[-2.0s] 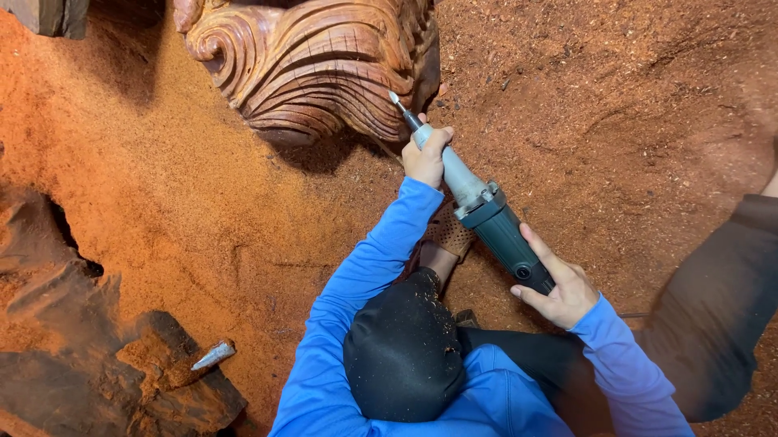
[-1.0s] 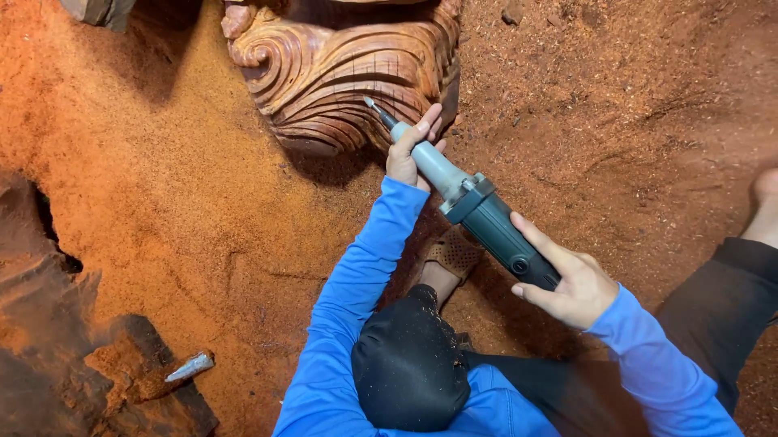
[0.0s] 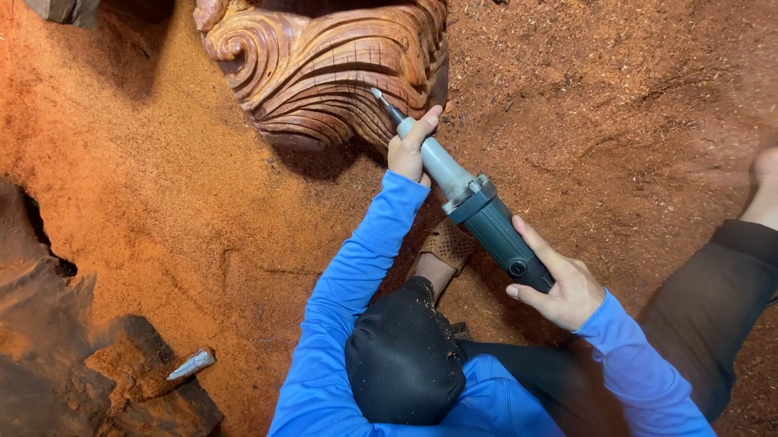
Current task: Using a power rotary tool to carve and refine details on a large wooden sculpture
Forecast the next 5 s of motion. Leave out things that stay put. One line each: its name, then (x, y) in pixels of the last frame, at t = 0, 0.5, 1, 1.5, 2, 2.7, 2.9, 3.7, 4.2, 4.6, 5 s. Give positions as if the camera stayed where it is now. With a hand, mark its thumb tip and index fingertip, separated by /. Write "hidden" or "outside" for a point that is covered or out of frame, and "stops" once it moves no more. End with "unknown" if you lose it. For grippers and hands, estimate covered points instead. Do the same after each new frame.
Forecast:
green and grey electric rotary grinder: (470, 200) (485, 212) (502, 210) (508, 209) (508, 208) (485, 223) (479, 218) (467, 210) (459, 203) stops
left hand: (438, 113)/(436, 123) (455, 131)/(441, 120) (457, 140)/(446, 124) (464, 141)/(450, 127) (466, 141)/(455, 130) (480, 154)/(473, 152) (472, 149)/(463, 145) (455, 145)/(459, 145) (445, 134)/(448, 136) (447, 132)/(446, 138) (445, 133)/(441, 138)
right hand: (513, 293)/(515, 221) (520, 303)/(526, 231) (550, 293)/(549, 224) (556, 291)/(554, 223) (557, 290)/(555, 222) (507, 315)/(524, 245) (503, 312)/(522, 241) (503, 299)/(511, 230) (494, 292)/(501, 222) (492, 294)/(501, 225) (492, 299)/(502, 225)

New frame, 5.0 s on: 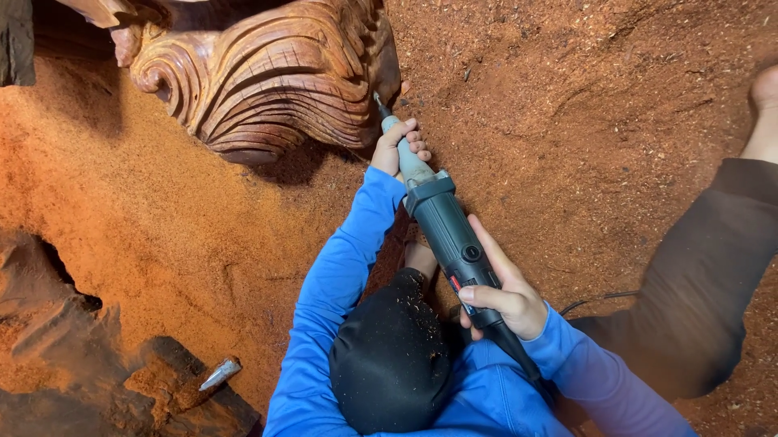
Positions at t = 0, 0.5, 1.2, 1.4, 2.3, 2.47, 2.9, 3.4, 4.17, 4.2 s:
green and grey electric rotary grinder: (430, 194) (431, 202) (436, 213) (435, 214) (435, 223) (433, 225) (426, 218) (413, 199) (428, 204) (430, 204)
left hand: (413, 119)/(410, 125) (412, 128)/(412, 127) (412, 138)/(417, 133) (412, 139)/(416, 133) (411, 145)/(413, 141) (409, 149)/(411, 145) (383, 136)/(392, 121) (365, 120)/(373, 125) (384, 126)/(380, 117) (385, 126)/(380, 117)
right hand: (463, 296)/(471, 212) (462, 310)/(469, 221) (475, 330)/(475, 237) (476, 333)/(475, 238) (474, 347)/(476, 247) (479, 352)/(479, 252) (474, 306)/(466, 241) (466, 287)/(458, 221) (476, 289)/(470, 224) (476, 289)/(470, 223)

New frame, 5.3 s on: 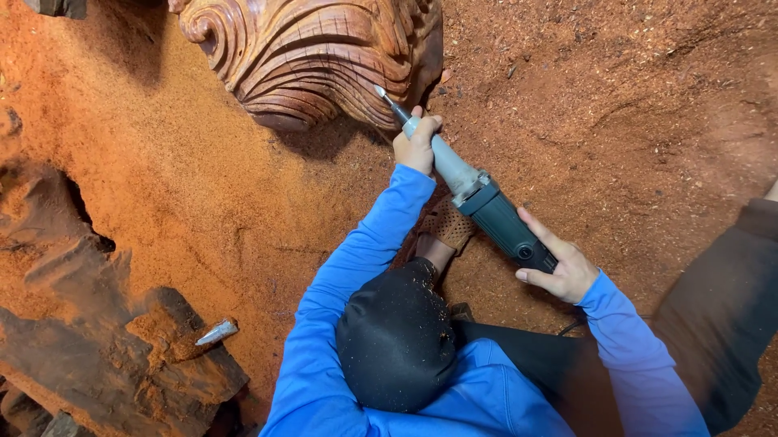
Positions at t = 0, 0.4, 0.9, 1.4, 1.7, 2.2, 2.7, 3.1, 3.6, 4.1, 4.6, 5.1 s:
green and grey electric rotary grinder: (477, 195) (482, 197) (490, 195) (494, 194) (495, 193) (494, 193) (495, 193) (495, 201) (466, 191) (461, 189) (457, 196) (452, 206)
left hand: (437, 117)/(419, 105) (440, 118)/(430, 104) (451, 116)/(446, 109) (456, 115)/(451, 110) (457, 115)/(451, 109) (460, 116)/(452, 110) (463, 114)/(458, 111) (481, 121)/(468, 128) (459, 122)/(443, 119) (453, 121)/(428, 110) (448, 123)/(437, 120) (438, 131)/(437, 126)
right hand: (517, 277)/(517, 212) (524, 275)/(523, 209) (533, 274)/(533, 209) (537, 273)/(536, 210) (539, 273)/(537, 209) (537, 272)/(534, 208) (537, 271)/(535, 206) (525, 289)/(534, 219) (501, 275)/(508, 211) (493, 276)/(502, 208) (487, 293)/(497, 217) (479, 316)/(488, 233)

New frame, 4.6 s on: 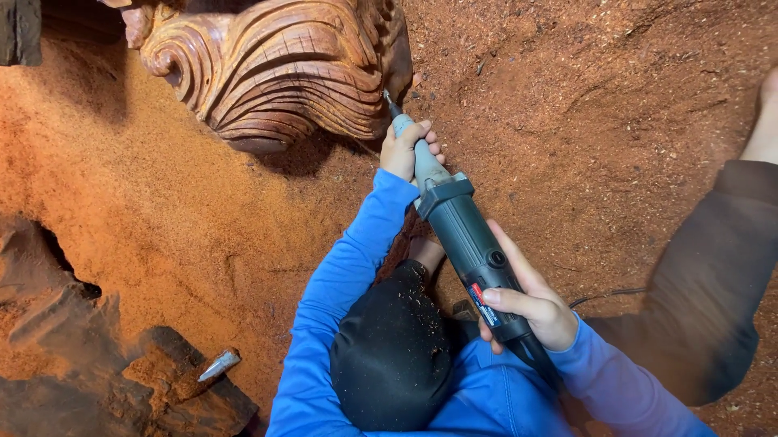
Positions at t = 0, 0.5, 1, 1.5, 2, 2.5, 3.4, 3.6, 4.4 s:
green and grey electric rotary grinder: (445, 198) (440, 209) (435, 216) (431, 221) (443, 243) (450, 199) (447, 202) stops
left hand: (427, 124)/(416, 122) (418, 134)/(416, 129) (414, 139)/(412, 134) (411, 143)/(411, 138) (424, 158)/(424, 157) (433, 135)/(395, 123) (426, 135)/(389, 129) stops
right hand: (486, 295)/(488, 216) (480, 320)/(481, 233) (471, 331)/(474, 243) (465, 341)/(470, 249) (479, 358)/(485, 270) (467, 281)/(481, 222) (471, 283)/(481, 221) (468, 283)/(479, 223) (462, 285)/(473, 225)

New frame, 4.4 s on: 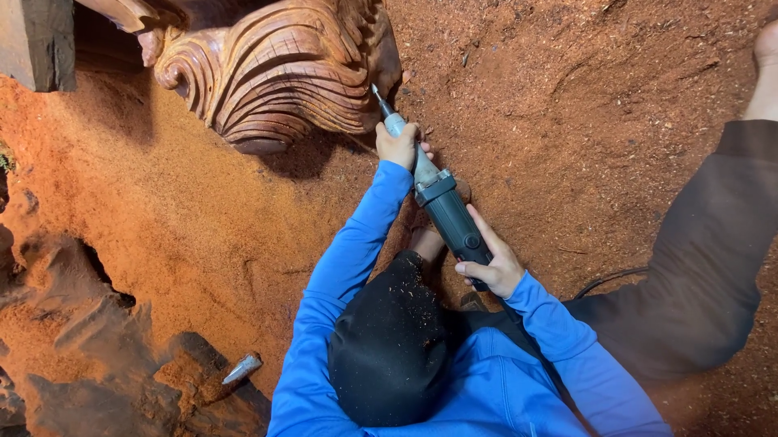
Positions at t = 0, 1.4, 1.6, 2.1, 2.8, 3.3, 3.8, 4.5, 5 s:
green and grey electric rotary grinder: (436, 189) (437, 195) (438, 194) (438, 198) (431, 205) (421, 205) (408, 232) (440, 199) (439, 198)
left hand: (413, 126)/(384, 124) (417, 131)/(380, 124) (418, 130)/(379, 124) (414, 131)/(374, 125) (405, 137)/(371, 128) (392, 137)/(388, 133) (387, 163)/(381, 152) (428, 135)/(398, 127) (424, 136)/(404, 129)
right hand: (456, 265)/(465, 206) (460, 272)/(471, 209) (462, 273)/(472, 210) (455, 279)/(468, 217) (453, 285)/(463, 222) (441, 282)/(450, 221) (439, 320)/(449, 248) (467, 275)/(474, 212) (466, 275)/(472, 208)

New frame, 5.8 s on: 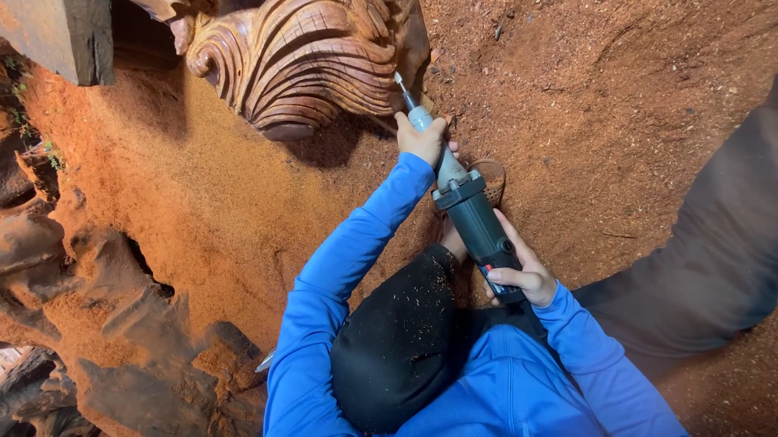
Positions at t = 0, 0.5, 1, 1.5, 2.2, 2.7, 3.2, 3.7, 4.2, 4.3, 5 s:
green and grey electric rotary grinder: (459, 191) (452, 197) (441, 198) (430, 195) (418, 177) (417, 175) (425, 177) (432, 179) (439, 184) (441, 185) (453, 195)
left hand: (442, 124)/(400, 113) (435, 127)/(396, 116) (420, 129)/(412, 125) (409, 124)/(411, 130) (379, 109)/(389, 109) (378, 106)/(389, 103) (392, 104)/(399, 105) (402, 104)/(407, 107) (415, 110)/(414, 106) (419, 111)/(418, 106) (436, 120)/(428, 108)
right hand: (488, 273)/(495, 202) (480, 277)/(487, 208) (466, 278)/(475, 209) (453, 274)/(465, 208) (452, 254)/(455, 189) (450, 251)/(452, 185) (452, 255)/(459, 189) (456, 257)/(465, 192) (460, 263)/(472, 199) (459, 265)/(473, 202) (466, 275)/(483, 211)

